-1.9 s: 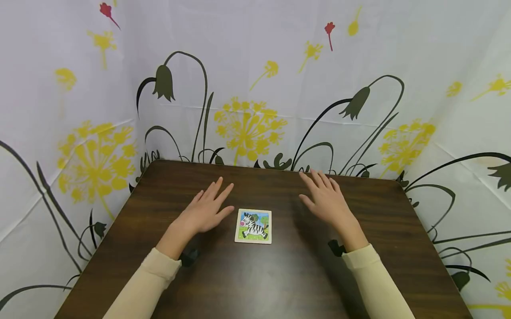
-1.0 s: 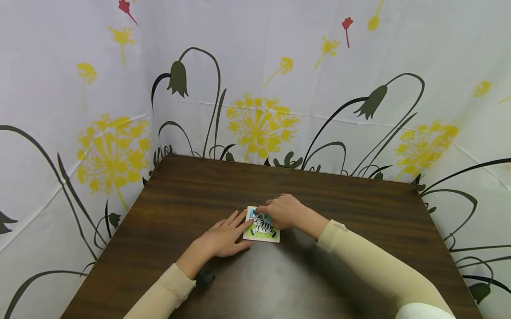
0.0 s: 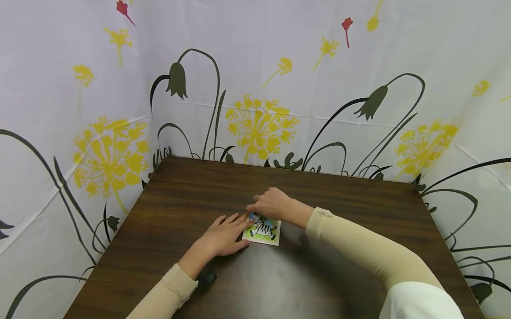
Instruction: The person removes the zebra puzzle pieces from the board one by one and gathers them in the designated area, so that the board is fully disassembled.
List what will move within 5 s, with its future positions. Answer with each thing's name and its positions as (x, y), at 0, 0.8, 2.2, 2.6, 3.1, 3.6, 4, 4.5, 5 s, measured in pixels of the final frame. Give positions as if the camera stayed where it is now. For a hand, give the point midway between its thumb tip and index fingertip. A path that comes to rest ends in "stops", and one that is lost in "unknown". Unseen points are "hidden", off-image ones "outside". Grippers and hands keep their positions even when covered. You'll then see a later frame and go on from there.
blue puzzle corner piece with zebra head: (252, 217) (253, 216) (252, 215) (253, 214) (255, 216) (274, 211) (294, 210) stops
right hand: (244, 210) (246, 211) (239, 215) (242, 211) (246, 212) (265, 205) (281, 203) (285, 207) (287, 212)

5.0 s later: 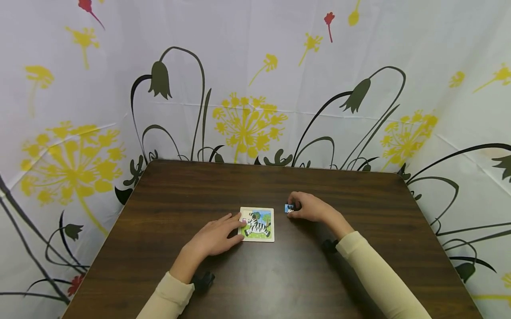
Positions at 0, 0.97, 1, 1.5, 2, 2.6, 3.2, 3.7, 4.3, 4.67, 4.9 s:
right hand: (278, 210) (243, 214) (243, 215) (242, 216) (242, 216) (242, 215) (242, 215) (243, 215) (242, 214) (242, 210) (247, 206)

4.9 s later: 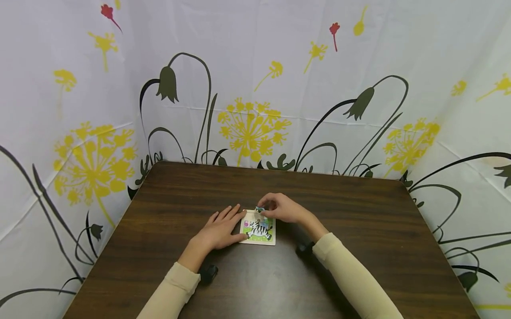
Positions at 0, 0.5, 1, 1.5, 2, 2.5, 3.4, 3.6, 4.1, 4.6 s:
blue puzzle edge piece with dark green tree: (260, 210) (278, 204) (298, 202) (307, 212) stops
right hand: (250, 209) (268, 204) (285, 203) (294, 212) (297, 213) (298, 213) (299, 212) (297, 208) (267, 214) (255, 221)

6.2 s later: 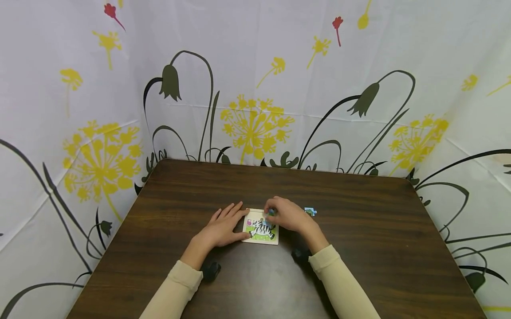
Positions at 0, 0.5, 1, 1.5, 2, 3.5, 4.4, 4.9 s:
blue and light green puzzle corner piece: (272, 213) (275, 209) (292, 208) (316, 204) (329, 210) stops
right hand: (255, 215) (260, 210) (278, 209) (303, 204) (316, 210) (317, 211) (274, 205) (242, 220)

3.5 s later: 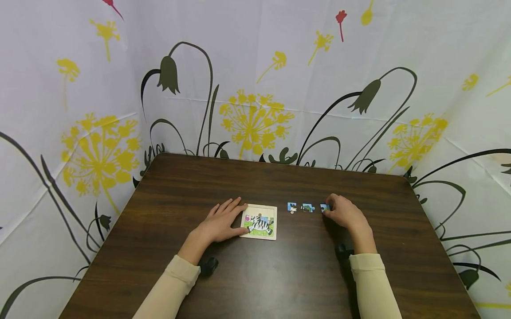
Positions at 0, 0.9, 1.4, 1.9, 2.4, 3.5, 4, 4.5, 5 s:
puzzle edge piece with pink zebra muzzle: (249, 220) (249, 220) (249, 220) (249, 219) (248, 218) (249, 217) (249, 216) (252, 214) (258, 212)
right hand: (315, 208) (273, 201) (241, 216) (235, 218) (236, 218) (238, 219) (237, 219) (237, 216) (244, 213)

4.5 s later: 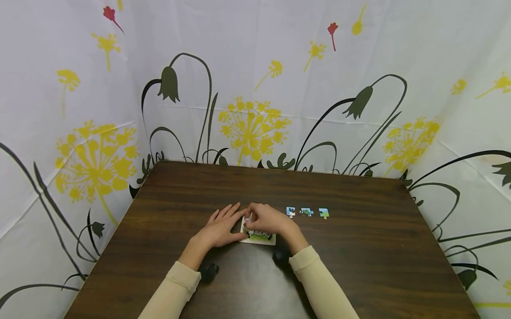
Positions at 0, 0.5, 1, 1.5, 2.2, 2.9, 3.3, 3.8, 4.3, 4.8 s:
puzzle edge piece with pink zebra muzzle: (252, 218) (257, 216) (269, 221) (287, 225) (292, 229) (292, 226) (292, 225) (291, 225) (292, 225) hidden
right hand: (237, 220) (243, 217) (257, 222) (275, 224) (285, 229) (285, 226) (286, 226) (284, 223) (284, 225) (271, 221)

